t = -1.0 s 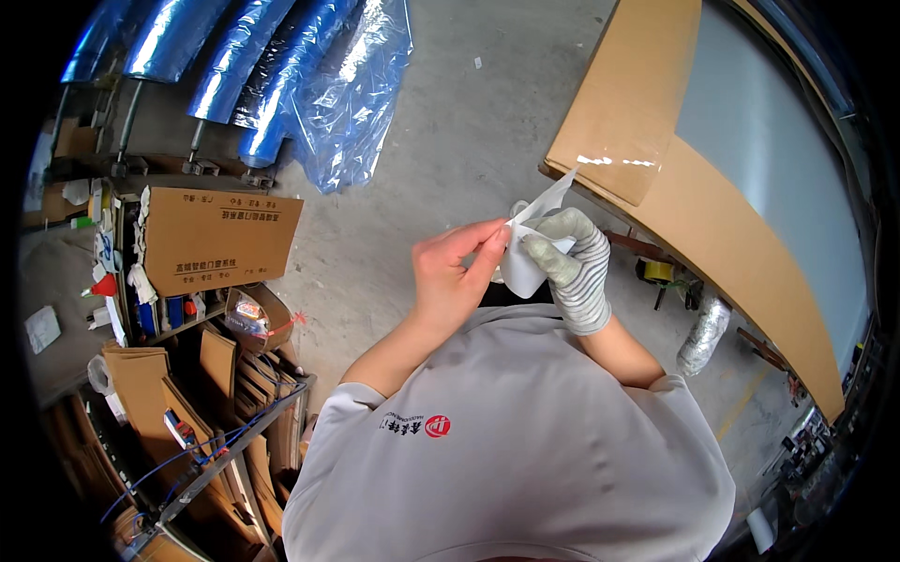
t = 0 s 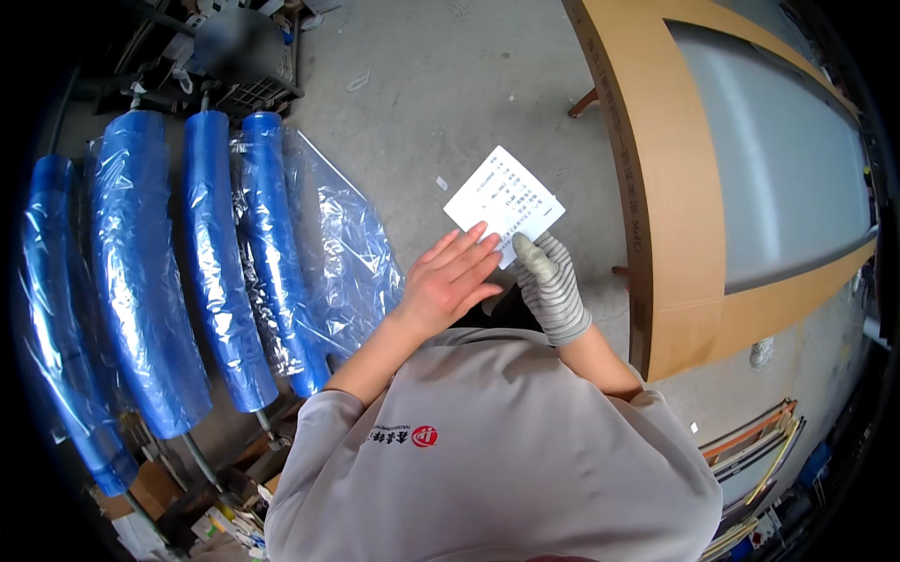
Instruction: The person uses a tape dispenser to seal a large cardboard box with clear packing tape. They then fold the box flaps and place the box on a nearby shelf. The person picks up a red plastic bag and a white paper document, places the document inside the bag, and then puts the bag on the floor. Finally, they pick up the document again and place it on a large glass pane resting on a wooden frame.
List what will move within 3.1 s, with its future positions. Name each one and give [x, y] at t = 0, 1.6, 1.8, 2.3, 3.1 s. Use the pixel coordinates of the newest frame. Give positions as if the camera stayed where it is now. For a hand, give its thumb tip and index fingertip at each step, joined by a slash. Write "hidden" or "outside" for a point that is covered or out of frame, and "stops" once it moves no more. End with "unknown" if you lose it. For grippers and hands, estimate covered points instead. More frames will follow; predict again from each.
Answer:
white printed paper label: [503, 204] outside outside [738, 31] [749, 61]
left hand: [489, 289]/[495, 258] outside outside [738, 23]/[735, 29] [752, 59]/[749, 64]
right hand: [527, 237]/[508, 220] outside [644, 9]/[682, 27] [664, 22]/[701, 36] [652, 19]/[689, 30]

